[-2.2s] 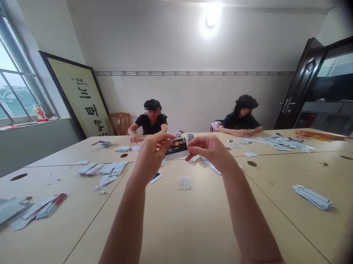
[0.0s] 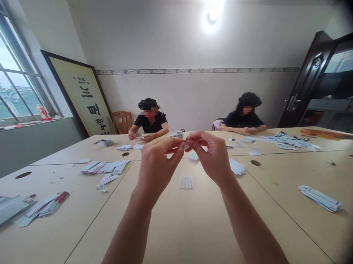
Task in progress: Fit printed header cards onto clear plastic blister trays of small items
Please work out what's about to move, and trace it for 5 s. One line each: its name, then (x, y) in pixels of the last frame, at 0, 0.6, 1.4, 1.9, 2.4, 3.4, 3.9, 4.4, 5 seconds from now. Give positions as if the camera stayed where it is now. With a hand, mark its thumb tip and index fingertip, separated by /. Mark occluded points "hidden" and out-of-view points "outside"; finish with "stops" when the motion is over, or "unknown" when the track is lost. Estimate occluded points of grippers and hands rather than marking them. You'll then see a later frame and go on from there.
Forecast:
black printed header label: (185, 141) (183, 142) (186, 140) (189, 141) (189, 142) (186, 143) (181, 137) (175, 140) (177, 142)
white label backing paper: hidden hidden hidden hidden hidden hidden (183, 144) (176, 147) (178, 150)
left hand: (184, 145)/(187, 145) (178, 145)/(183, 147) (186, 145)/(187, 144) (189, 144)/(188, 142) (191, 146)/(192, 144) (182, 145)/(185, 147) (175, 141)/(177, 144) (165, 140)/(166, 143) (168, 144)/(170, 147)

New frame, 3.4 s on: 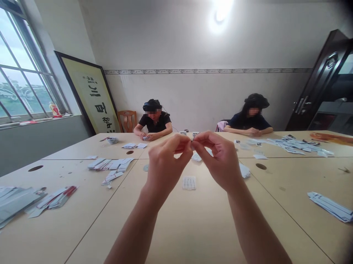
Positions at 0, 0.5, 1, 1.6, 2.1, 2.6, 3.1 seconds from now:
black printed header label: (191, 142) (187, 137) (180, 139) (182, 141) (171, 137) (157, 130) (154, 132)
white label backing paper: hidden (189, 143) (181, 146) (183, 150) (178, 149) (174, 148) (173, 153)
left hand: (187, 144)/(191, 146) (180, 140)/(182, 143) (171, 139)/(172, 142) (174, 143)/(176, 146) (161, 137)/(162, 139) (143, 130)/(143, 132) (141, 131)/(140, 132)
right hand: (193, 142)/(193, 148) (195, 143)/(198, 147) (193, 143)/(195, 148) (187, 144)/(192, 150) (188, 148)/(191, 155) (187, 150)/(191, 157) (185, 154)/(189, 161)

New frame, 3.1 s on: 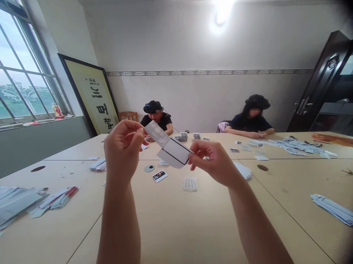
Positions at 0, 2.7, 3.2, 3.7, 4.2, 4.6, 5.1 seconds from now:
black printed header label: (156, 133) (178, 136) (191, 141) (204, 131) (215, 128) (216, 129) (222, 130)
left hand: (143, 133)/(143, 134) (174, 137)/(174, 138) (186, 145)/(189, 148) (184, 145)/(182, 149) (190, 187)/(191, 171) (193, 185)/(192, 176) (190, 178)/(189, 173)
right hand: (187, 156)/(191, 162) (203, 132)/(200, 141) (191, 134)/(187, 143) (199, 135)/(198, 132) (209, 131)/(207, 131) (211, 133)/(209, 131) (218, 134)/(222, 115)

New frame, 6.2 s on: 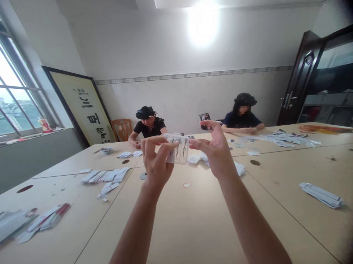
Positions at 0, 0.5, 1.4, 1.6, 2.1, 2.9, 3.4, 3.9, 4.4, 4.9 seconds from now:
black printed header label: (205, 122) (191, 129) (203, 126) (204, 126) (194, 124) (198, 128) (197, 121) (199, 122) (219, 118) (221, 127)
clear plastic blister tray: (177, 149) (175, 148) (175, 147) (177, 144) (169, 144) (173, 143) (171, 147) (173, 150) (171, 150) (175, 159)
left hand: (172, 144)/(176, 146) (180, 144)/(180, 147) (179, 149)/(184, 148) (177, 148)/(183, 142) (166, 141)/(169, 136) (177, 144)/(181, 140) (182, 144)/(180, 135) (181, 143)/(174, 134) (183, 144)/(179, 132) (189, 151)/(189, 144)
right hand: (189, 140)/(200, 124) (190, 137)/(195, 126) (183, 138)/(209, 119) (182, 138)/(209, 118) (183, 138)/(203, 117) (183, 139)/(207, 125) (184, 141)/(210, 119) (190, 138)/(214, 122) (218, 126)/(226, 119) (222, 127)/(227, 128)

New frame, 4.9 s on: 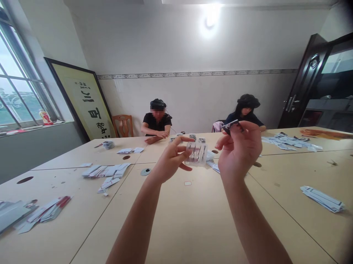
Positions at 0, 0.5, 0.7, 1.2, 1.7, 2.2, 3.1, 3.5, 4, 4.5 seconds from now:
black printed header label: (231, 126) (201, 146) (201, 148) (201, 153) (202, 154) stops
clear plastic blister tray: (195, 153) (188, 153) (189, 156) (189, 160) (192, 162) stops
left hand: (196, 149)/(195, 142) (179, 142)/(181, 140) (181, 144)/(184, 142) (187, 150)/(187, 147) (188, 150)/(191, 148) (192, 150)/(191, 148) stops
right hand: (232, 125)/(237, 127) (195, 143)/(199, 145) (195, 144)/(198, 146) (194, 150)/(195, 152) (196, 151)/(196, 153) (197, 151)/(198, 153) stops

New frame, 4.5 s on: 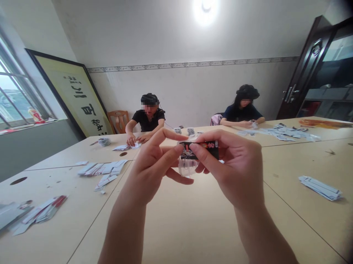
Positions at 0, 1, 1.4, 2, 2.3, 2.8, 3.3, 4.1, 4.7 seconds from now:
left hand: (186, 144)/(185, 143) (189, 144)/(186, 142) (188, 143)/(184, 141) (185, 144)/(184, 143) (185, 145)/(183, 142) (184, 143)/(181, 141) (184, 142)/(181, 141) (179, 141)/(185, 141) (185, 147)/(184, 144)

